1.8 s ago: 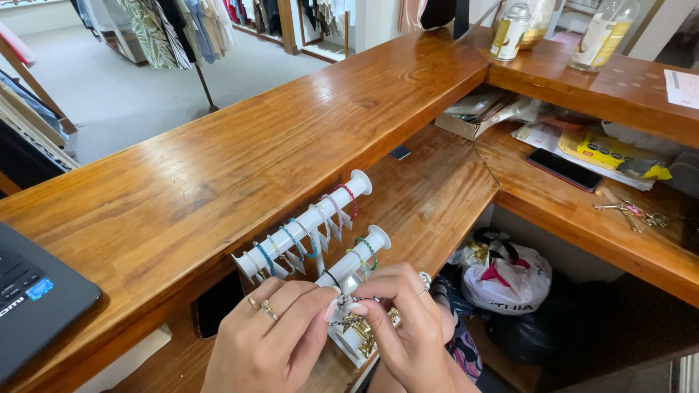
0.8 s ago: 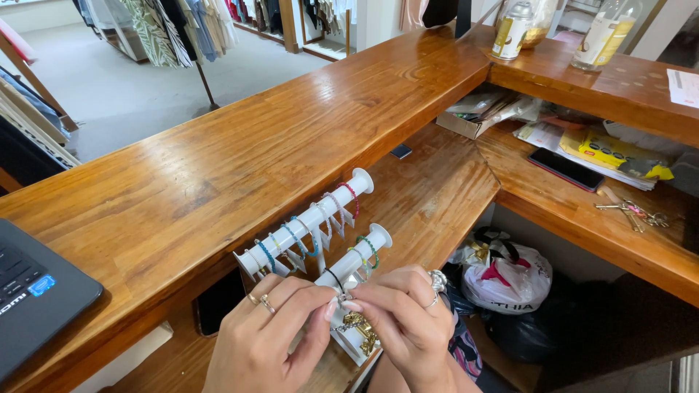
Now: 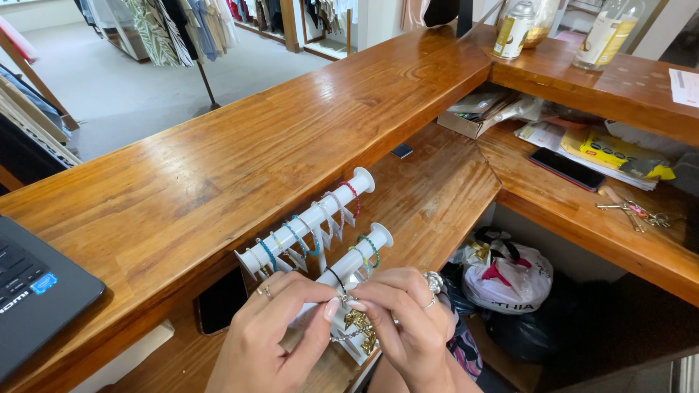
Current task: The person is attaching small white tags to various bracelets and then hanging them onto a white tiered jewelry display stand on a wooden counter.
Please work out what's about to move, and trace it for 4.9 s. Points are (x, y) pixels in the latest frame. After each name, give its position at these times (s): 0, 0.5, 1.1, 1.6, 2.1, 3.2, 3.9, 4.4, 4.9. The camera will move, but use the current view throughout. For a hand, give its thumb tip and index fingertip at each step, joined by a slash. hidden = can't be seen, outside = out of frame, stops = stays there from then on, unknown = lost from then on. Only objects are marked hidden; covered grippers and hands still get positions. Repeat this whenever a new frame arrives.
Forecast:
silver-grey beaded bracelet: (346, 317) (352, 328) (353, 335) (354, 335) (357, 339) (356, 333) (356, 334) (359, 334) (360, 329)
small white tag: (306, 313) (311, 315) (313, 317) (313, 317) (313, 318) (313, 321) (315, 319) (314, 315) (355, 299)
left hand: (330, 304)/(333, 304) (338, 307)/(340, 308) (340, 310)/(342, 306) (339, 307)/(341, 307) (343, 311)/(343, 310) (338, 306)/(341, 304) (338, 306)/(341, 303) (334, 306)/(341, 302) (339, 305)/(346, 290)
right hand: (362, 298)/(356, 291) (362, 299)/(359, 292) (368, 301)/(360, 291) (367, 299)/(359, 289) (373, 301)/(362, 289) (367, 297)/(361, 291) (367, 296)/(359, 290) (373, 294)/(365, 288) (380, 298)/(368, 288)

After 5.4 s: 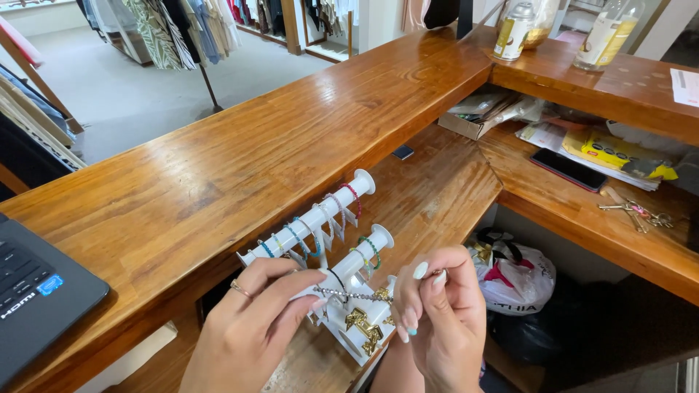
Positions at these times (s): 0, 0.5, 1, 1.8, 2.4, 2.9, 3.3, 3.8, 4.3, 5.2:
silver-grey beaded bracelet: (363, 296) (394, 337) (305, 258) (233, 198) stops
red beaded bracelet: (354, 194) (354, 194) (354, 194) (354, 194) (354, 194) (352, 171) (376, 162) (326, 236) (324, 263) (338, 294)
small white tag: (309, 295) (208, 229) (195, 231) (203, 219) (197, 221) stops
small white tag: (351, 217) (351, 217) (351, 217) (351, 217) (351, 217) (354, 209) (373, 191) (326, 279) (291, 263) (329, 305)
left hand: (312, 297)/(320, 279) (233, 237)/(210, 205) (205, 239)/(194, 216) (228, 259)/(204, 224) (210, 257)/(204, 222) (235, 260)/(211, 223) (243, 259)/(229, 229) (335, 304)/(279, 213) (284, 275)/(297, 248) (345, 300)/(330, 282)
right hand: (435, 276)/(420, 278) (453, 289)/(435, 291) (280, 188)/(267, 190) (245, 207)/(233, 195) (350, 196)/(348, 185) (361, 160)/(362, 170) (387, 155)/(380, 163) (349, 207)/(338, 215) (343, 265)/(337, 248) (353, 293)/(351, 298)

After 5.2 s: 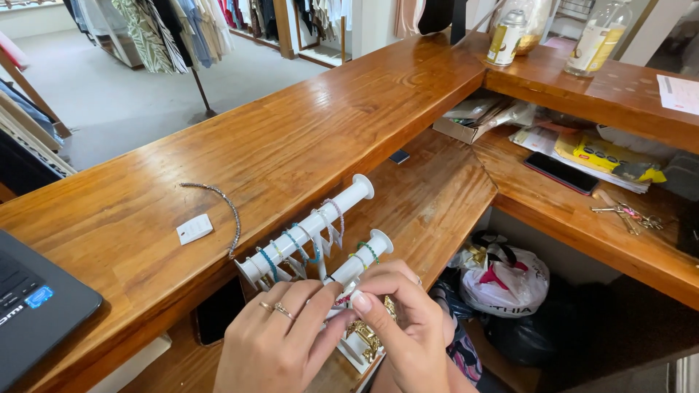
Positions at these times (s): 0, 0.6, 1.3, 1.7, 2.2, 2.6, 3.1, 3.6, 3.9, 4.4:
red beaded bracelet: (342, 300) (356, 316) (345, 326) (347, 327) (347, 310) (350, 304) (353, 303) (350, 303) (350, 304) (356, 297)
small white tag: (333, 311) (314, 314) hidden hidden hidden hidden hidden hidden hidden (334, 287)
left hand: (349, 306)/(334, 288) (331, 305)/(324, 297) (327, 309)/(337, 315) (333, 307)/(344, 318) (331, 304)/(341, 300) (337, 304)/(338, 294) (337, 300)/(336, 296) (337, 298)/(339, 292) (337, 309)/(341, 296) (334, 308)/(338, 290)
right hand: (358, 298)/(355, 303) (375, 289)/(374, 311) (349, 305)/(342, 291) (359, 297)/(352, 299) (361, 303)/(359, 296) (364, 303)/(356, 296) (356, 309)/(355, 304) (360, 304)/(354, 300) (366, 305)/(355, 300) (374, 295)/(366, 293)

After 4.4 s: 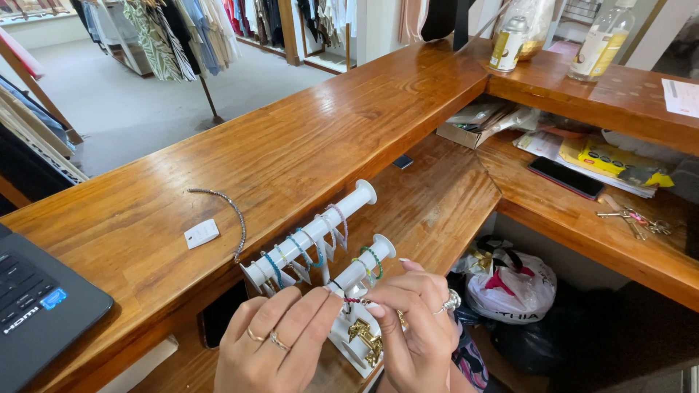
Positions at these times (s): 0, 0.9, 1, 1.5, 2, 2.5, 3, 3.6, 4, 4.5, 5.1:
red beaded bracelet: (356, 301) (315, 267) (321, 246) (281, 195) (266, 186) stops
pale pink beaded bracelet: (342, 216) (342, 216) (342, 216) (342, 216) (342, 216) (342, 216) (342, 216) (336, 208) (361, 187) (388, 183) (305, 271)
small white tag: (334, 291) (243, 278) (215, 267) (137, 262) (208, 240) (253, 193) stops
small white tag: (342, 239) (342, 239) (342, 239) (342, 239) (342, 239) (342, 239) (342, 239) (344, 235) (365, 214) (385, 200) (293, 316)
left hand: (333, 312)/(338, 295) (262, 276)/(267, 264) (232, 261)/(236, 243) (173, 251)/(168, 230) (214, 251)/(162, 205) (183, 243)/(145, 219) (197, 247)/(169, 226) (215, 250)/(194, 233) (219, 252)/(198, 232) (225, 256)/(212, 234) (283, 291)/(284, 282)
right hand: (373, 299)/(366, 297) (367, 178)/(357, 178) (347, 140)/(340, 145) (223, 164)/(229, 165) (231, 243)/(219, 232) (270, 164)/(282, 169) (292, 178)/(269, 157) (328, 194)/(343, 209) (359, 167)/(366, 182) (394, 163)/(394, 173) (315, 260)/(311, 272)

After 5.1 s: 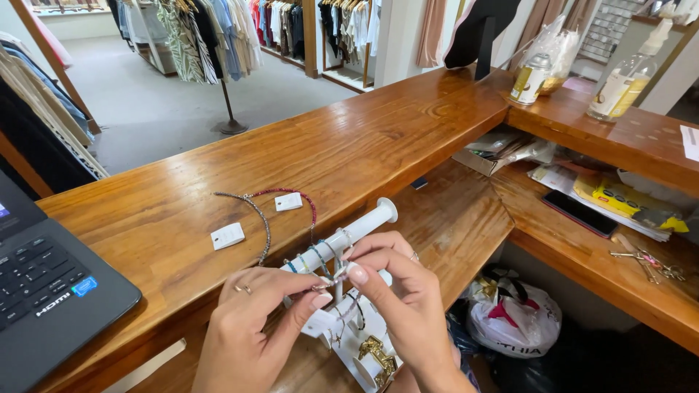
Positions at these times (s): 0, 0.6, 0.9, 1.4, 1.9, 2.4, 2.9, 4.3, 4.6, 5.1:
pale pink beaded bracelet: (335, 279) (349, 311) (348, 314) (349, 313) (352, 309) (350, 309) (353, 311) (360, 269) (370, 280) (347, 368)
small white tag: (319, 323) (318, 304) (318, 294) hidden hidden hidden hidden (335, 303) (334, 301) (325, 331)
left hand: (319, 297)/(320, 288) (321, 305)/(328, 301) (323, 310)/(332, 306) (340, 310)/(334, 303) (340, 313)/(337, 301) (341, 315)/(332, 304) (331, 302)/(327, 294) (332, 327)/(320, 274) (329, 315)/(328, 277) (324, 329)/(326, 315)
right hand: (353, 270)/(347, 281) (351, 311)/(342, 308) (356, 312)/(348, 307) (360, 315)/(352, 303) (364, 308)/(354, 297) (366, 308)/(354, 297) (373, 307)/(358, 307) (353, 300)/(351, 312) (346, 309)/(349, 320) (337, 331)/(343, 353)

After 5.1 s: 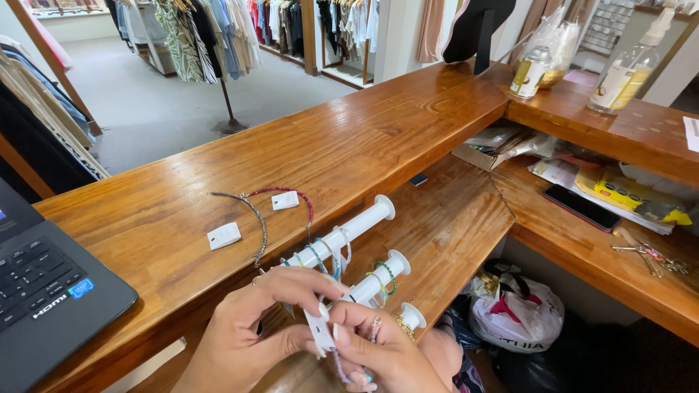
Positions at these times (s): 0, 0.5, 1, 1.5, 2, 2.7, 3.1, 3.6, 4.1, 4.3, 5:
pale pink beaded bracelet: (341, 369) (339, 329) (289, 326) (319, 311) (324, 320) (319, 290) (210, 278) (248, 288) (318, 215) (328, 159) (338, 173)
small white tag: (320, 331) (312, 300) (316, 297) (347, 289) (343, 287) (351, 292) (373, 221) (319, 184) stops
left hand: (318, 330)/(320, 315) (305, 293)/(304, 297) (302, 288)/(308, 292) (303, 288)/(326, 290) (324, 304)/(322, 316) (278, 283)/(285, 290) (156, 263)/(167, 268) (212, 269)/(218, 275) (241, 260)/(248, 248) (232, 259)/(241, 253) (233, 261)/(246, 264)
right hand: (333, 331)/(340, 352) (341, 309)/(340, 315) (340, 323)/(342, 291) (362, 299)/(356, 302) (346, 313)/(353, 266) (338, 315)/(356, 270) (360, 243)/(376, 207) (325, 171)/(320, 168) (313, 202)/(315, 201) (326, 155)/(326, 155) (333, 169)/(339, 166)

